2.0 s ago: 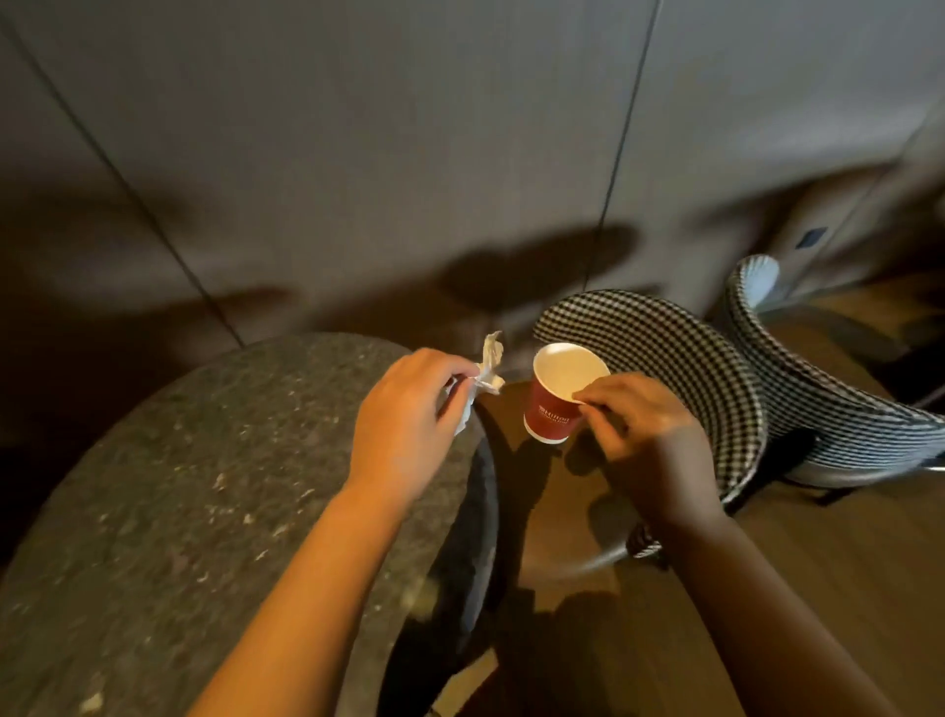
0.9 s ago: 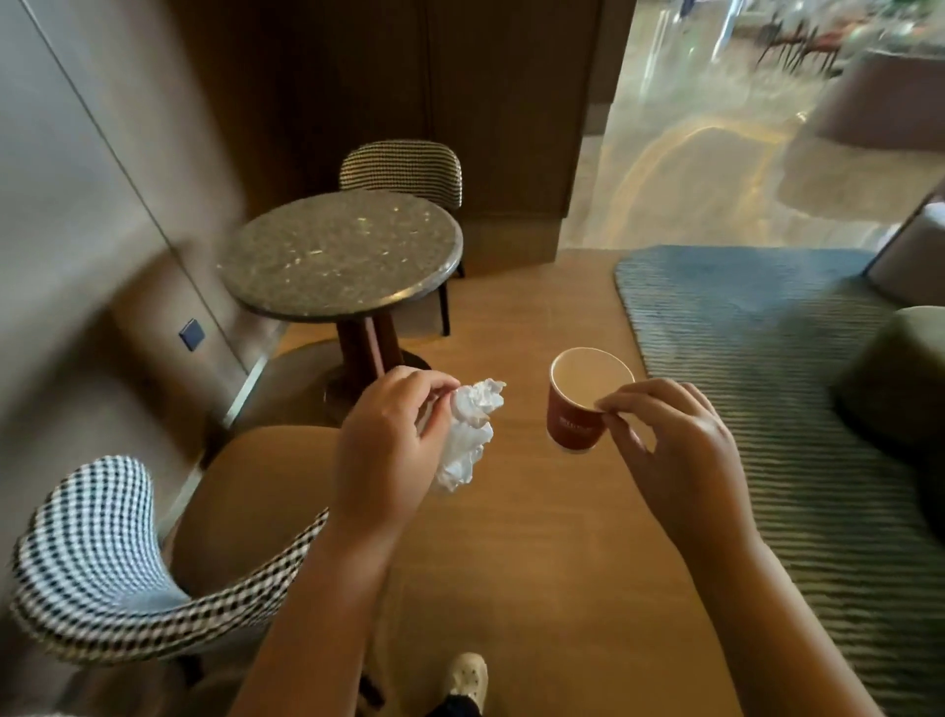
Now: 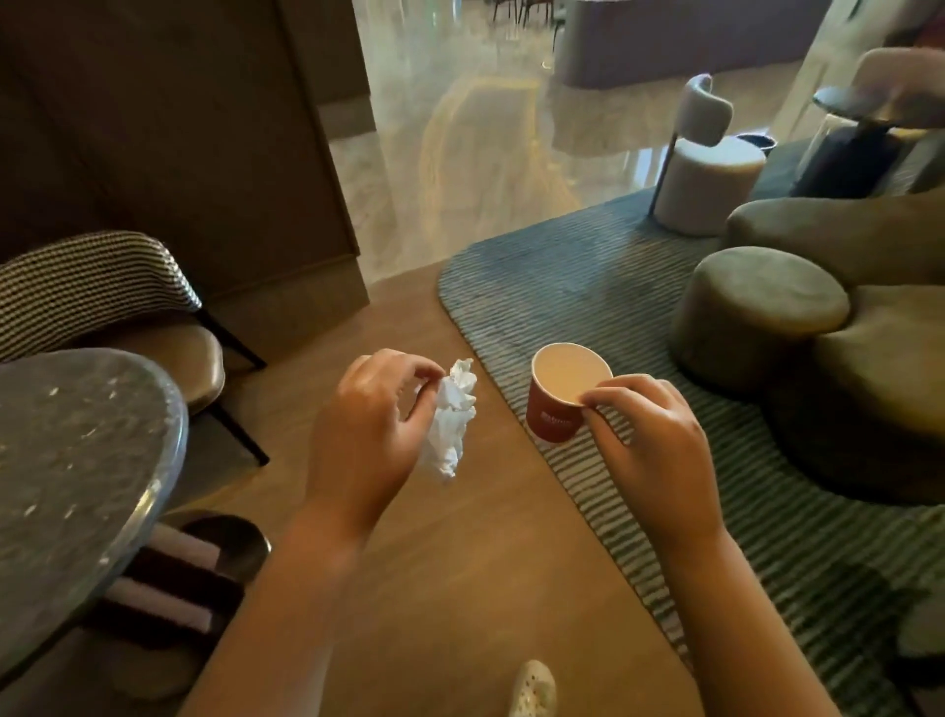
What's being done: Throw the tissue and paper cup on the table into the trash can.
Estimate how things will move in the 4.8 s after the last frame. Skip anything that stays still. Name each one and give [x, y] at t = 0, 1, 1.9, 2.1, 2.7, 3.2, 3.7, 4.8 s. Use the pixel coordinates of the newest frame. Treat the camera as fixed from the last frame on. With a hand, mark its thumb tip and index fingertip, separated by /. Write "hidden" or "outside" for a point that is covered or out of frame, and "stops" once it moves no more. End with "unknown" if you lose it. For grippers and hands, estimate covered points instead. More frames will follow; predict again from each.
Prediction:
crumpled white tissue: [452, 415] [565, 166] [611, 92] [605, 85] [615, 53] [646, 15] [642, 18] [727, 3]
red paper cup: [564, 392] [623, 176] [650, 106] [641, 98] [651, 80] [677, 37] [669, 38] [749, 31]
left hand: [433, 385]/[436, 379] [564, 122]/[568, 117] [620, 49]/[623, 45] [613, 41]/[615, 39] [618, 20]/[619, 19] outside outside outside
right hand: [584, 416]/[586, 397] [625, 139]/[626, 135] [660, 67]/[661, 64] [648, 64]/[650, 61] [649, 46]/[652, 42] [677, 10]/[678, 6] [668, 7]/[669, 9] [746, 4]/outside

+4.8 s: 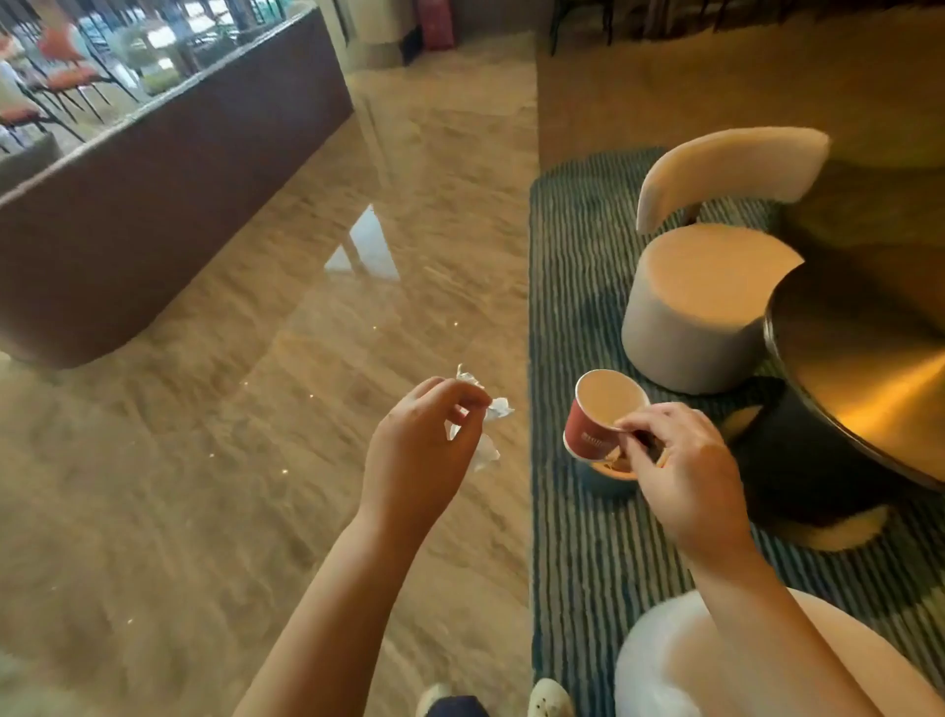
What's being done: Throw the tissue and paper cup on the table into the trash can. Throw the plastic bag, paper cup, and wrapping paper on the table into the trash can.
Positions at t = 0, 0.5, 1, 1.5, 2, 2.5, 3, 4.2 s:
crumpled white tissue: [481, 423] [597, 341] [611, 359] [614, 404] [610, 421] [610, 421] hidden hidden
red paper cup: [602, 414] [693, 383] [657, 405] [642, 438] [630, 450] [630, 450] hidden hidden
left hand: [480, 405]/[488, 407] [604, 290]/[609, 290] [607, 322]/[613, 322] [608, 376]/[614, 378] [629, 371]/[636, 358] [842, 138]/[893, 84] outside unknown
right hand: [621, 443]/[622, 424] [697, 368]/[699, 351] [655, 376]/[653, 365] [645, 413]/[641, 409] [658, 403]/[670, 392] [820, 199]/[906, 154] unknown

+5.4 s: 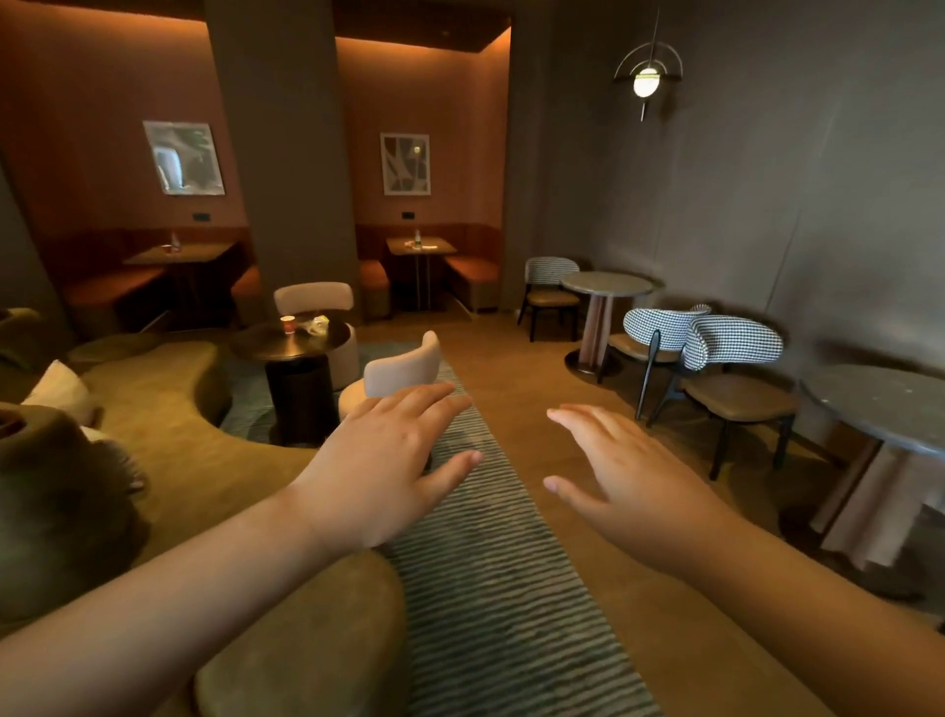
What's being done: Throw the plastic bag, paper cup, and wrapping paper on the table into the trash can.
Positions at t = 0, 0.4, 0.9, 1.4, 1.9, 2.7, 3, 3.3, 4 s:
left hand: [494, 448]/[486, 379] [506, 324]/[502, 296] [529, 280]/[521, 264] [528, 245]/[523, 244] [485, 235]/[478, 230] [459, 230]/[452, 226] [429, 240]/[421, 238] [397, 254]/[388, 256] [348, 287]/[343, 287]
right hand: [538, 471]/[537, 395] [540, 340]/[541, 303] [548, 305]/[548, 283] [537, 250]/[536, 236] [493, 242]/[493, 229] [469, 232]/[467, 222] [437, 239]/[431, 230] [407, 247]/[399, 240] [349, 269]/[338, 265]

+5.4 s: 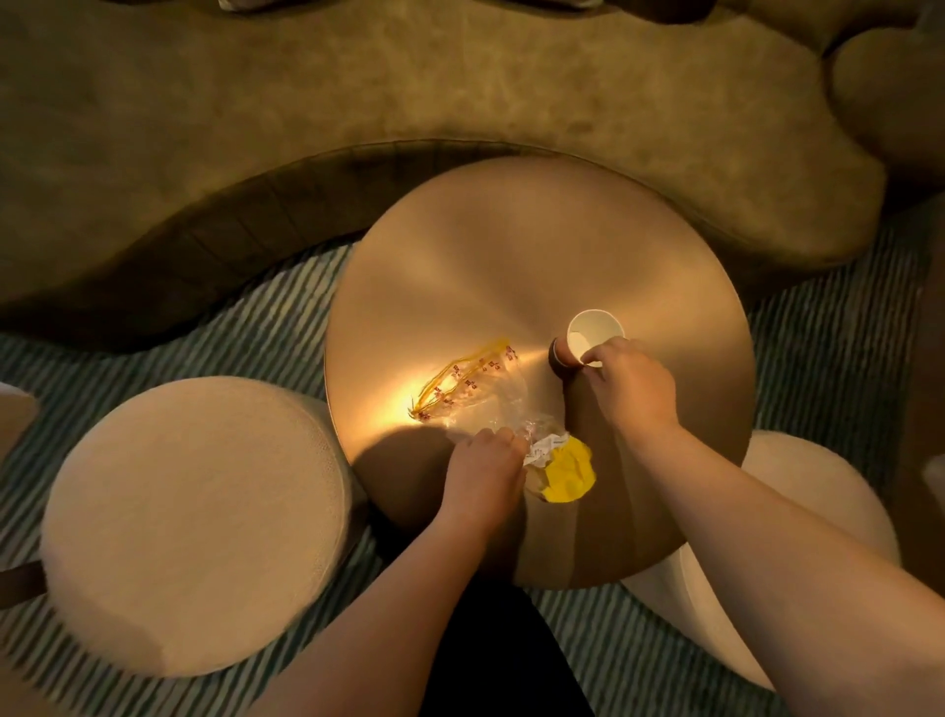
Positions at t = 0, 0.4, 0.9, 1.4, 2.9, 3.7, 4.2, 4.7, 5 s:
red paper cup: [588, 339] [570, 377] outside hidden hidden hidden hidden hidden hidden
clear plastic bag with yellow wrapper: [509, 421] [504, 441] outside hidden hidden hidden hidden hidden hidden
left hand: [523, 452]/[525, 434] [495, 456]/[497, 446] unknown
right hand: [591, 365]/[587, 355] [604, 400]/[599, 387] outside unknown

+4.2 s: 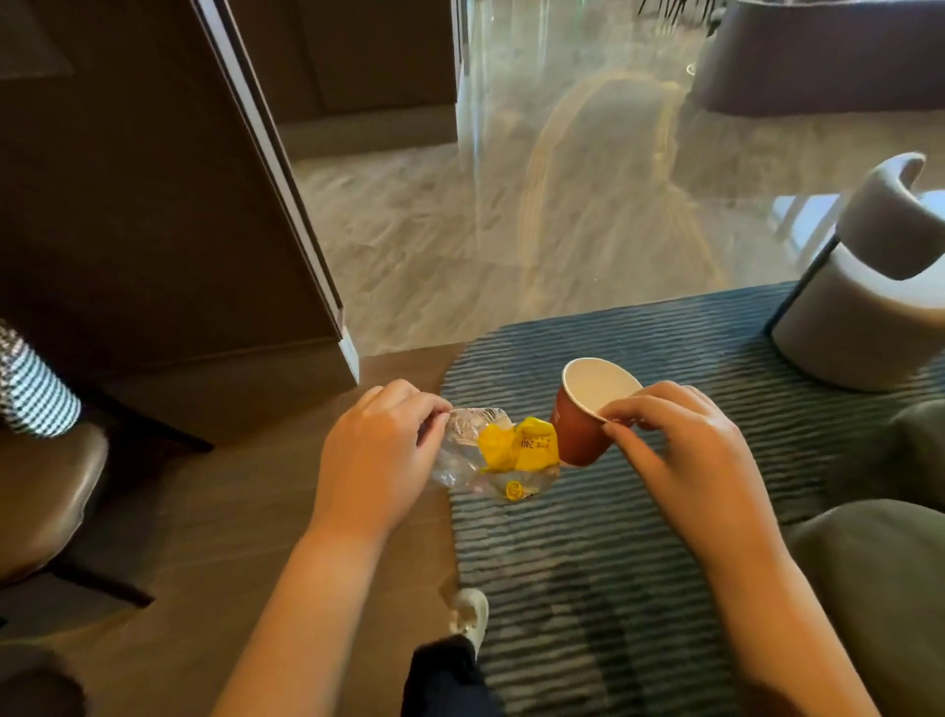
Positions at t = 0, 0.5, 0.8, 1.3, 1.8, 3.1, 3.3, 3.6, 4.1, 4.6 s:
red paper cup: [592, 409] [641, 195] [683, 178] [799, 90] [793, 61] outside outside outside outside outside
clear plastic bag with yellow wrapper: [495, 451] [572, 216] [613, 182] [728, 94] [746, 65] [914, 27] outside outside outside outside
left hand: [439, 421]/[446, 416] [542, 200]/[547, 198] [591, 169]/[595, 167] [709, 85]/[711, 85] [729, 61]/[731, 59] [906, 21]/[907, 21] outside outside outside outside
right hand: [608, 435]/[601, 415] [647, 202]/[645, 191] [687, 181]/[689, 172] [803, 91]/[808, 81] [796, 58]/[798, 54] outside outside outside outside outside

